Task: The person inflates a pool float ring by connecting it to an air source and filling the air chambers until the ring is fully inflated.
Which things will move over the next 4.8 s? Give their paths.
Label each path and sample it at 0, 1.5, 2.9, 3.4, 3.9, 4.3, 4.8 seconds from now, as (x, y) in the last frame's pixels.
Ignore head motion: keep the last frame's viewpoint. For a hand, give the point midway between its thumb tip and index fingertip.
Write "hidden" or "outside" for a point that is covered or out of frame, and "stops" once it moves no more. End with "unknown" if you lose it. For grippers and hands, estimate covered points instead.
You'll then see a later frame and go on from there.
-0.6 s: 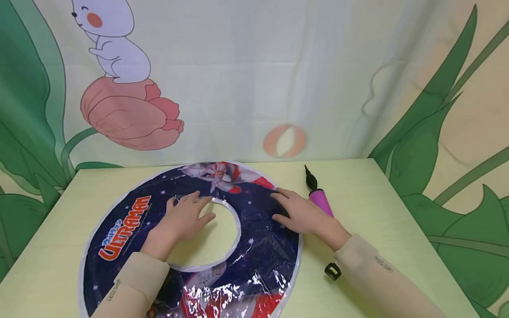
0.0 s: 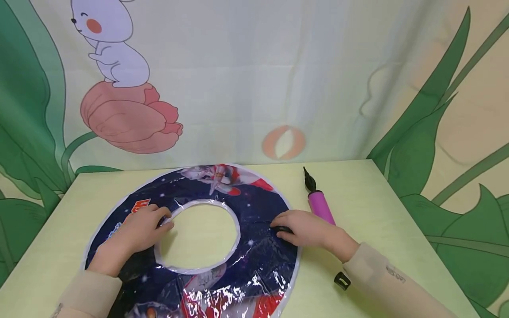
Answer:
navy and white inflatable swim ring: (199, 277) (197, 276) (187, 259) (190, 188) (193, 201) (192, 199) (193, 196)
left hand: (176, 213) (114, 245) (109, 239) (108, 218) (108, 221) (98, 227) (101, 238)
right hand: (267, 222) (272, 235) (277, 226) (280, 196) (279, 194) (284, 209) (288, 209)

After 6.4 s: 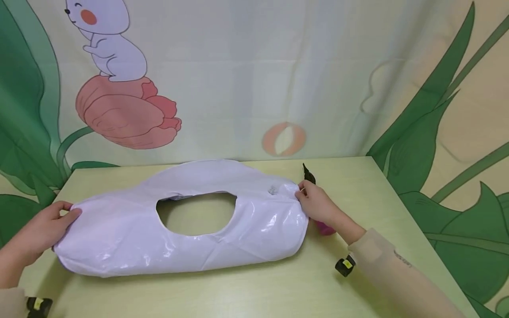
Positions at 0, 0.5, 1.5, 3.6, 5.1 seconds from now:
navy and white inflatable swim ring: (187, 243) (189, 255) (189, 267) (186, 263) (189, 277)
left hand: (94, 203) (97, 208) (100, 256) (101, 227) (193, 208)
right hand: (286, 187) (282, 193) (287, 235) (276, 216) (267, 208)

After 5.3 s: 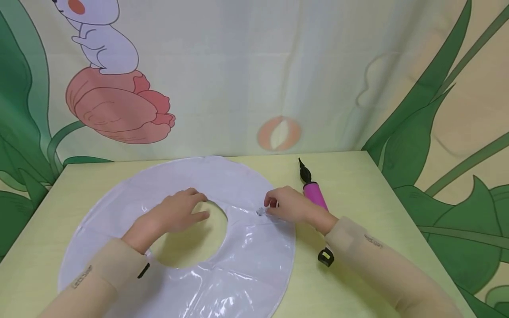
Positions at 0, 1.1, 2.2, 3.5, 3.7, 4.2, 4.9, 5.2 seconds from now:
navy and white inflatable swim ring: (183, 273) (183, 277) (188, 283) stops
left hand: (207, 202) (235, 207) (246, 210) (244, 211) (244, 211) (244, 211) (247, 210) (252, 210)

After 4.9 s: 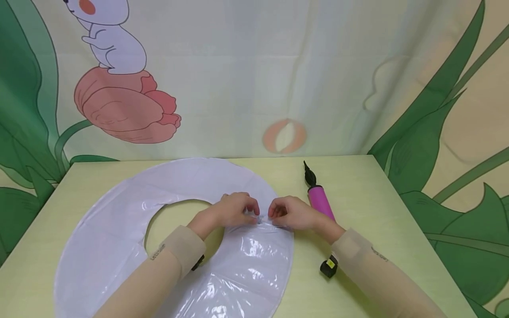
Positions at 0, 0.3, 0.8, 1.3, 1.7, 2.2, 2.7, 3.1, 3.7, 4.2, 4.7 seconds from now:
navy and white inflatable swim ring: (187, 283) (188, 282) (188, 283) (187, 284) (185, 282) (185, 282) (182, 280) (178, 280) stops
pink hand pump with black nozzle: (319, 199) (319, 199) (319, 199) (319, 199) (319, 199) (319, 199) (318, 199) (318, 199) (310, 206) (307, 210) (305, 214)
left hand: (251, 212) (256, 212) (251, 209) (246, 213) (248, 216) (249, 214) (245, 215) (241, 212) stops
right hand: (264, 213) (269, 211) (269, 211) (270, 212) (290, 189) (301, 186) (302, 189) (300, 190) (291, 199) (286, 205) (285, 208)

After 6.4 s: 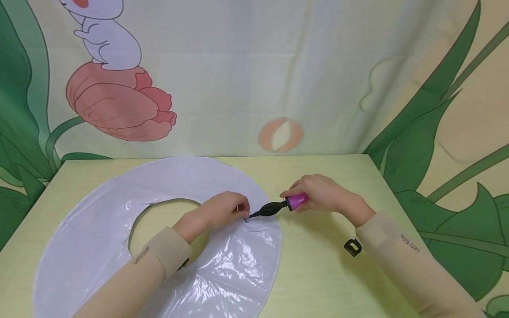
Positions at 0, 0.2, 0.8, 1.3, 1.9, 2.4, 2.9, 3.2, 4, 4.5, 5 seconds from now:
navy and white inflatable swim ring: (169, 283) (169, 283) (168, 285) (169, 284) (170, 284) (170, 283) (168, 282) (168, 283) (136, 270) (121, 274) (125, 271)
pink hand pump with black nozzle: (298, 201) (299, 203) (299, 206) (298, 204) (299, 203) (298, 202) (297, 202) (294, 205) (290, 213) (293, 210) (286, 212)
left hand: (243, 209) (241, 213) (240, 216) (242, 215) (243, 213) (243, 211) (243, 206) (249, 203) (254, 211) (241, 206) (246, 206)
right hand: (279, 200) (280, 201) (280, 203) (280, 201) (281, 201) (279, 201) (279, 201) (276, 202) (277, 209) (284, 207) (276, 210)

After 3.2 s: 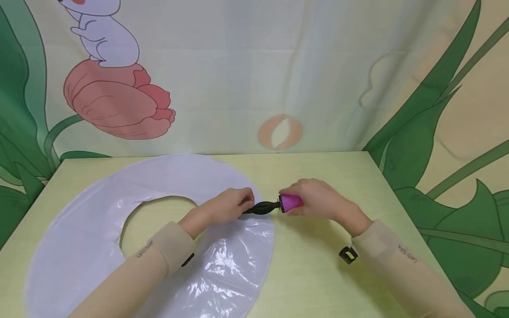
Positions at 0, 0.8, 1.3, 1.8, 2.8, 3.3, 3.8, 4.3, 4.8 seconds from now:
navy and white inflatable swim ring: (167, 281) (135, 268) (120, 272) (124, 268) (105, 268) (117, 267) (118, 269) (110, 267) (104, 266)
pink hand pump with black nozzle: (293, 202) (289, 210) (292, 208) (285, 210) (292, 202) (280, 202) (276, 202) (280, 198) (284, 195)
left hand: (248, 200) (253, 209) (240, 203) (245, 204) (233, 200) (239, 197) (242, 198) (235, 195) (233, 195)

